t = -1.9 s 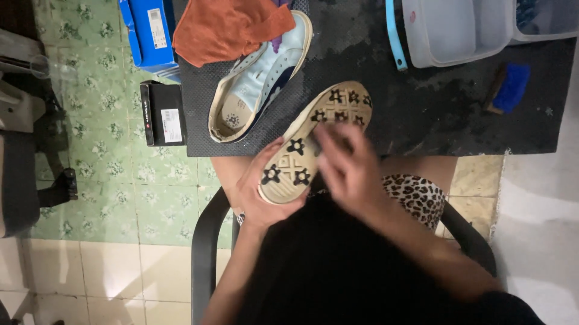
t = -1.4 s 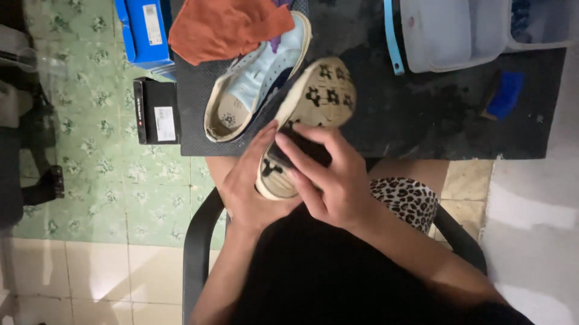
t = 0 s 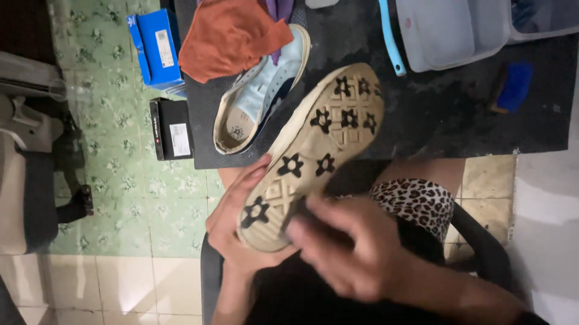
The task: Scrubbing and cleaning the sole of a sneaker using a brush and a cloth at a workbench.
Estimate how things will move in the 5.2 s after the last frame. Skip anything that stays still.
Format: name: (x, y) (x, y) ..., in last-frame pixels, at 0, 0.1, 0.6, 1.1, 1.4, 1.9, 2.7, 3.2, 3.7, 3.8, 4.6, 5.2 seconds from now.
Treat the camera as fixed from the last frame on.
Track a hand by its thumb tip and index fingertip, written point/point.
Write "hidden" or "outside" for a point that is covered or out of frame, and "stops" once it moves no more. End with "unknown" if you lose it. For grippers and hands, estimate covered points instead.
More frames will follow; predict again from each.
sneaker with beige flower-patterned sole: (312, 153) (314, 154) (341, 161) (340, 151) (352, 150) (351, 155) (341, 148) (329, 145) (334, 141) (340, 145) (336, 136) (292, 127)
black scrub brush with pale bristles: (321, 227) (331, 198) (476, 123) (461, 133) (491, 139) (484, 138) (463, 125) (382, 143) (329, 199) (325, 185) (325, 185) hidden
left hand: (307, 234)/(261, 171) (306, 241)/(260, 175) (306, 259)/(262, 192) (318, 240)/(263, 169) (309, 237)/(267, 177) (308, 239)/(266, 178) (306, 218)/(274, 162) (320, 201)/(291, 157) (326, 202)/(293, 155) (326, 200)/(295, 155) (327, 200)/(289, 149) (277, 196)/(217, 143)
right hand: (314, 220)/(318, 181) (312, 220)/(314, 190) (506, 131)/(496, 77) (492, 129)/(469, 85) (528, 143)/(505, 88) (520, 140)/(504, 86) (489, 125)/(459, 87) (389, 172)/(381, 114) (321, 211)/(306, 190) (316, 208)/(301, 180) (323, 202)/(301, 182) unknown

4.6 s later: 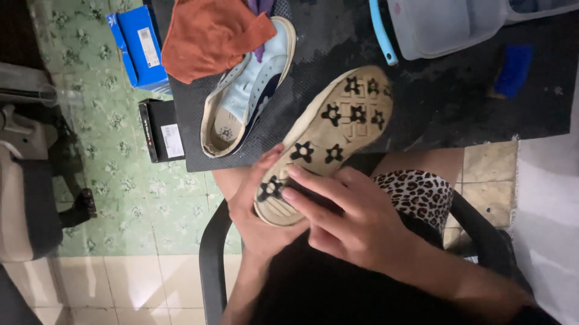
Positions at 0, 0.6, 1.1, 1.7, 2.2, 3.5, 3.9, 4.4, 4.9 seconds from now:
sneaker with beige flower-patterned sole: (323, 141) (277, 133) (288, 131) (328, 150) (312, 141) (331, 164) (332, 165) (329, 165) (322, 122)
black scrub brush with pale bristles: (312, 194) hidden hidden (328, 218) (310, 209) (452, 155) (450, 156) (443, 152) (394, 101)
left hand: (316, 209)/(275, 157) (265, 207)/(199, 155) (276, 207)/(219, 161) (311, 229)/(278, 176) (304, 208)/(270, 158) (294, 267)/(241, 210) (295, 266)/(242, 209) (291, 270)/(244, 211) (311, 187)/(272, 156)

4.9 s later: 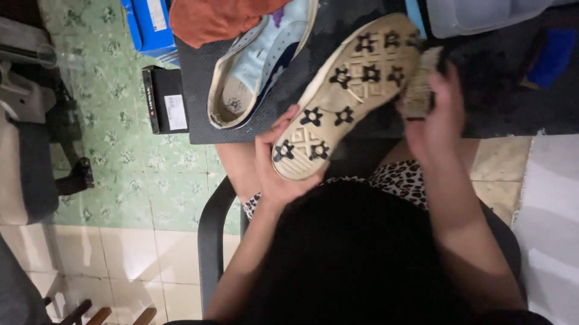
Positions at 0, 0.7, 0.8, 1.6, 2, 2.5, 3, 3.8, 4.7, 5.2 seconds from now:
sneaker with beige flower-patterned sole: (346, 97) (340, 101) (341, 104) (343, 101) (343, 104) (330, 92) (343, 92) (341, 100) (340, 99) (322, 113)
black scrub brush with pale bristles: (422, 83) (336, 133) (311, 142) (327, 143) (318, 162) (350, 120) (366, 106) (316, 117) (317, 135) (367, 74)
left hand: (326, 168)/(288, 131) (329, 167)/(296, 127) (332, 168)/(293, 126) (336, 171)/(296, 126) (331, 168)/(292, 129) (321, 153)/(289, 104) (326, 150)/(297, 103) (317, 156)/(291, 117) (320, 159)/(295, 113) (312, 165)/(284, 121)
right hand: (434, 78)/(433, 57) (334, 148)/(312, 135) (313, 150)/(297, 139) (319, 161)/(304, 143) (313, 172)/(299, 155) (337, 120)/(333, 90) (344, 135)/(380, 63) (294, 142)/(300, 94) (302, 162)/(305, 115) (336, 101)/(359, 51)

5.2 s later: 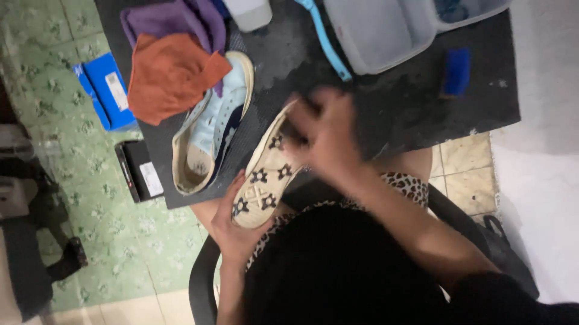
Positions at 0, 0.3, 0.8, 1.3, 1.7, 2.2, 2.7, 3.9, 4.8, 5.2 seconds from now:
black scrub brush with pale bristles: (303, 122) (341, 90) (368, 13) (378, 10) (375, 24) (374, 17) outside (396, 18) (342, 129) (310, 142)
left hand: (277, 210)/(241, 177) (271, 214)/(237, 178) (269, 215)/(233, 179) (265, 213)/(230, 174) (265, 213)/(230, 174) (264, 214)/(230, 175) (264, 214)/(230, 175) (262, 216)/(226, 174) (270, 211)/(234, 180) (279, 206)/(243, 179)
right hand: (285, 148)/(290, 107) (322, 114)/(334, 61) (388, 38)/outside (389, 45)/outside (378, 44)/outside (382, 20)/outside outside (396, 56)/(385, 7) (337, 146)/(330, 95) (296, 166)/(301, 129)

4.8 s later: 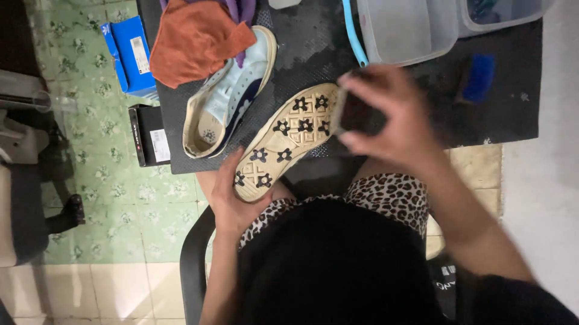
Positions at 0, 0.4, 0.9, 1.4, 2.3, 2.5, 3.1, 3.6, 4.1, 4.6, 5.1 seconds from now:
sneaker with beige flower-patterned sole: (285, 142) (288, 140) (286, 141) (285, 139) (287, 140) (279, 144) (285, 133) (288, 137) (290, 127) (291, 127) (292, 122)
black scrub brush with pale bristles: (356, 112) (321, 125) (312, 140) (331, 107) (284, 129) (296, 109) (302, 102) (301, 107) (279, 150) (290, 176) (283, 161)
left hand: (271, 188)/(241, 150) (281, 185)/(250, 151) (278, 182)/(247, 147) (277, 180)/(245, 145) (282, 179)/(249, 149) (279, 180)/(246, 150) (286, 176)/(246, 146) (287, 186)/(247, 148) (284, 181)/(250, 143) (283, 180)/(248, 140) (286, 180)/(252, 136)
right hand: (348, 129)/(348, 76) (304, 148)/(313, 110) (301, 147)/(311, 109) (301, 126)/(315, 89) (271, 144)/(271, 104) (281, 124)/(283, 88) (284, 127)/(293, 83) (297, 123)/(290, 92) (272, 149)/(264, 133) (278, 170)/(289, 152) (279, 169)/(271, 153)

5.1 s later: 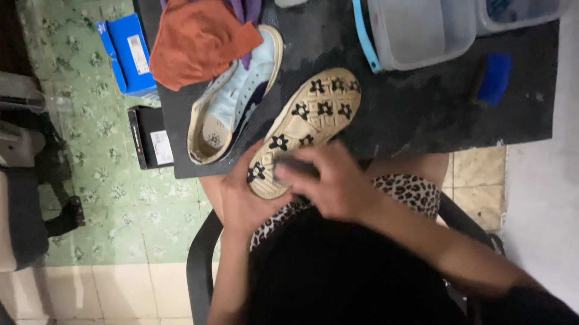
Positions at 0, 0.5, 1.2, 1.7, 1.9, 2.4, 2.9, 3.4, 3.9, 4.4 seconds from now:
sneaker with beige flower-patterned sole: (304, 129) (307, 130) (309, 128) (305, 122) (321, 111) (311, 126) (312, 133) (301, 140) (302, 133) (292, 145)
black scrub brush with pale bristles: (295, 171) (295, 176) (282, 187) (345, 128) (328, 143) (329, 166) (289, 175) (287, 197) (271, 148) (301, 143)
left hand: (297, 189)/(262, 144) (297, 187)/(264, 144) (303, 185)/(268, 140) (309, 176)/(254, 136) (325, 177)/(267, 126) (322, 185)/(270, 123) (314, 181)/(281, 143) (303, 186)/(274, 141) (297, 193)/(269, 155) (293, 198)/(260, 149)
right hand: (292, 178)/(282, 162) (282, 204)/(273, 190) (273, 186)/(278, 162) (335, 146)/(329, 115) (326, 164)/(311, 134) (323, 185)/(307, 148) (278, 193)/(259, 172) (274, 208)/(257, 193) (259, 180)/(245, 163) (273, 169)/(271, 144)

